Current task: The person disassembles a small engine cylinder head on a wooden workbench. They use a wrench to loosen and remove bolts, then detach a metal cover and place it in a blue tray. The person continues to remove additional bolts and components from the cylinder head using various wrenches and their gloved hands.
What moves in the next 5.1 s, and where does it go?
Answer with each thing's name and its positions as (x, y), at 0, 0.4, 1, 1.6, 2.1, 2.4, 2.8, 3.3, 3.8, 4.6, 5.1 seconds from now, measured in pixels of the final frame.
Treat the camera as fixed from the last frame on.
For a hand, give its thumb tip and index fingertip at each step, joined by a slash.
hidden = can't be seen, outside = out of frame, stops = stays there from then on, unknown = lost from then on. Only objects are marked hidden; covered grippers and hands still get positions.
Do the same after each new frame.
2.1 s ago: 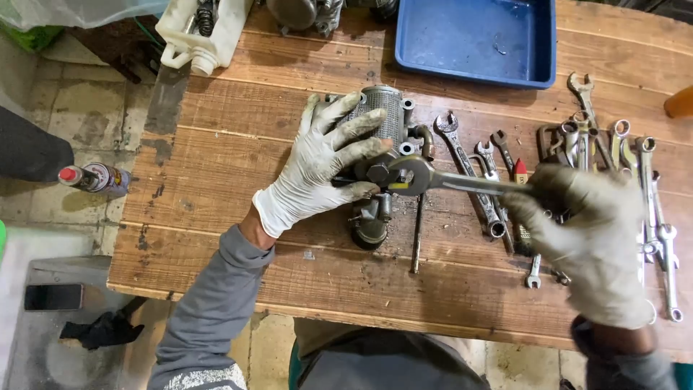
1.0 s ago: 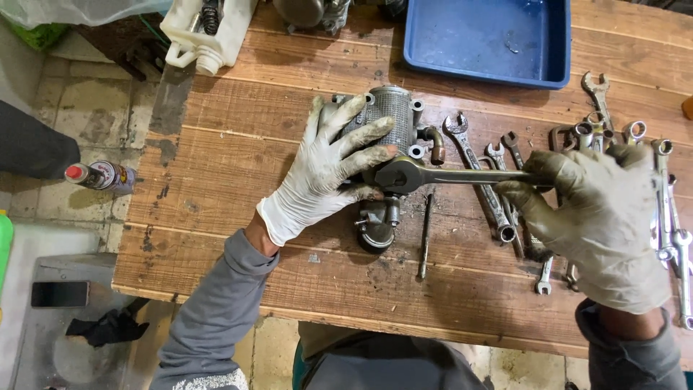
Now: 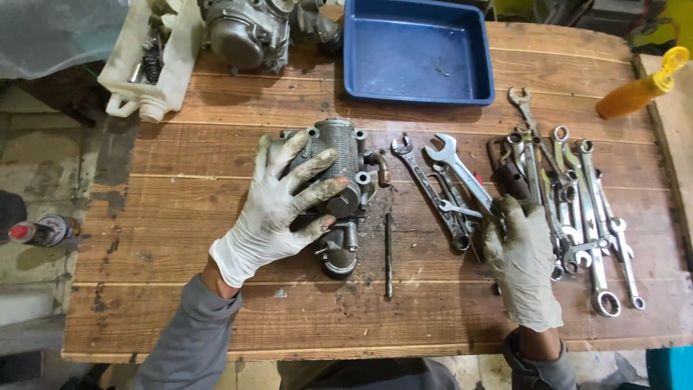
right hand: (491, 222)/(499, 196) (485, 226)/(499, 202) (440, 271)/(452, 258) (398, 280)/(401, 263) (398, 277)/(401, 260) (397, 275)/(401, 260) (397, 275)/(397, 258) (398, 274)/(398, 259) (399, 276)/(400, 259) (436, 325)/(522, 319) (400, 300)/(411, 265)

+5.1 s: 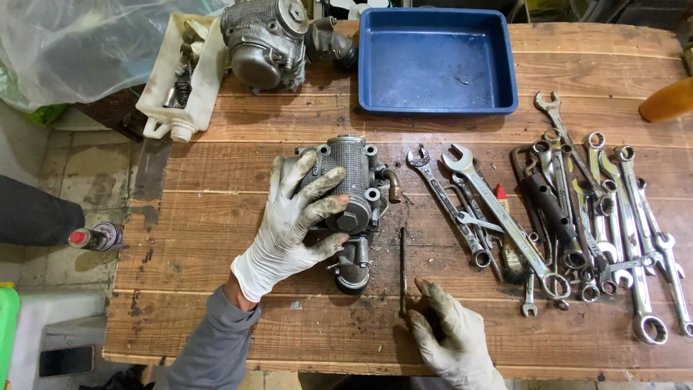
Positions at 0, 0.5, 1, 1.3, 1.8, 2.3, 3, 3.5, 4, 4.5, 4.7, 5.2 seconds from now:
left hand: (349, 234)/(348, 198) (356, 238)/(342, 197) (357, 247)/(343, 196) (357, 239)/(339, 197) (355, 245)/(349, 196) (349, 234)/(352, 197) (352, 240)/(348, 201) (353, 235)/(351, 198) (359, 240)/(346, 195) (363, 235)/(347, 191) (373, 242)/(350, 196) (371, 230)/(359, 198)

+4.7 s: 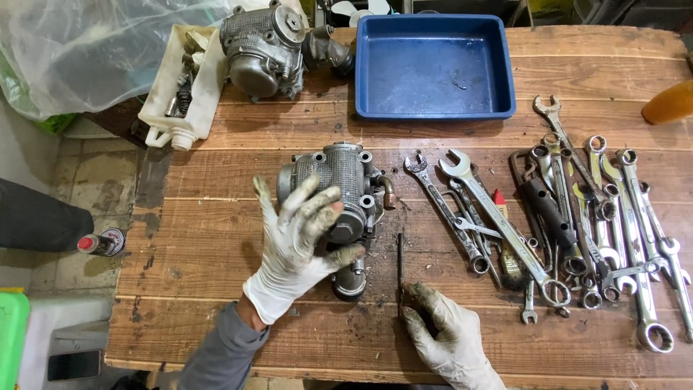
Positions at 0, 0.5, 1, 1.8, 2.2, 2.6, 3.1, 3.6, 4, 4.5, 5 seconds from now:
grey engine cylinder head with copper pipe: (339, 200) (339, 200) (339, 200) (339, 200) (339, 200) (339, 200) (329, 201) (332, 209) (324, 217) stops
round metal cap with hex head: (344, 225) (344, 226) (342, 109) (396, 103) (405, 99) stops
left hand: (367, 249)/(341, 203) (364, 237)/(351, 206) (375, 119)/(368, 86) (419, 80)/(404, 77) (421, 86)/(400, 102) (319, 218)/(296, 162) (302, 206)/(277, 175) (324, 178)/(303, 153) (334, 180)/(334, 160) (355, 165)/(350, 144) (364, 172)/(348, 172)
right hand: (408, 313)/(412, 287) (410, 313)/(411, 287) (411, 316)/(413, 296) (417, 316)/(415, 289) (414, 317)/(413, 296) (424, 309)/(429, 278) (380, 202)/(380, 182) (367, 241)/(385, 225) (328, 309)/(338, 280) (501, 246)/(510, 226) (503, 231)/(506, 234)

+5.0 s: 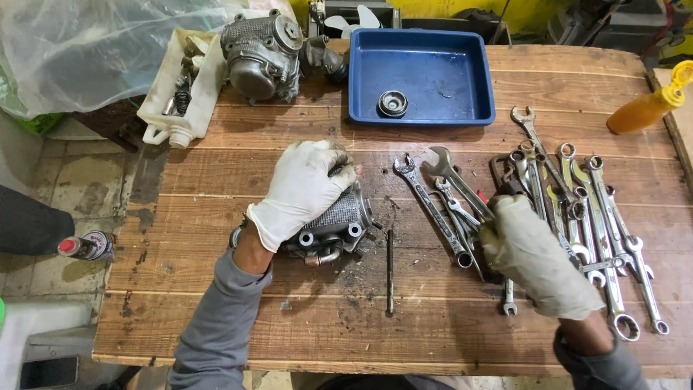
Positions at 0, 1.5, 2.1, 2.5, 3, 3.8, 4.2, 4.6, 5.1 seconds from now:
large silver combination wrench: (491, 218) (396, 274) (398, 270) (429, 273) (428, 264) (433, 275) stops
right hand: (485, 225)/(487, 229) (402, 319)/(397, 274) (400, 304)/(401, 268) (433, 300)/(436, 254) (435, 293)/(436, 250) (350, 205)/(354, 192) (363, 211)/(360, 189) (356, 214)/(356, 188) (356, 215)/(358, 191)

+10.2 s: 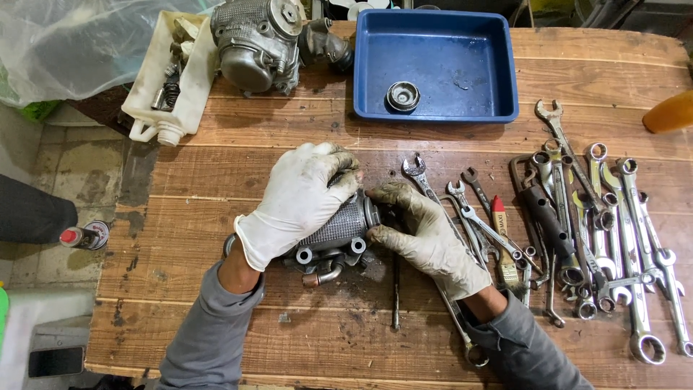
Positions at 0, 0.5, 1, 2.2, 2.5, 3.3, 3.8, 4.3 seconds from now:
round metal cap with hex head: (372, 212) (372, 211) (373, 214) (373, 212) (374, 212) (373, 211) (373, 209) (397, 202)
right hand: (361, 235)/(365, 195) (363, 234)/(366, 196) (367, 239)/(368, 191) (366, 230)/(366, 190) (364, 239)/(364, 197) (369, 232)/(371, 193) (361, 230)/(365, 196) (383, 224)/(391, 178)

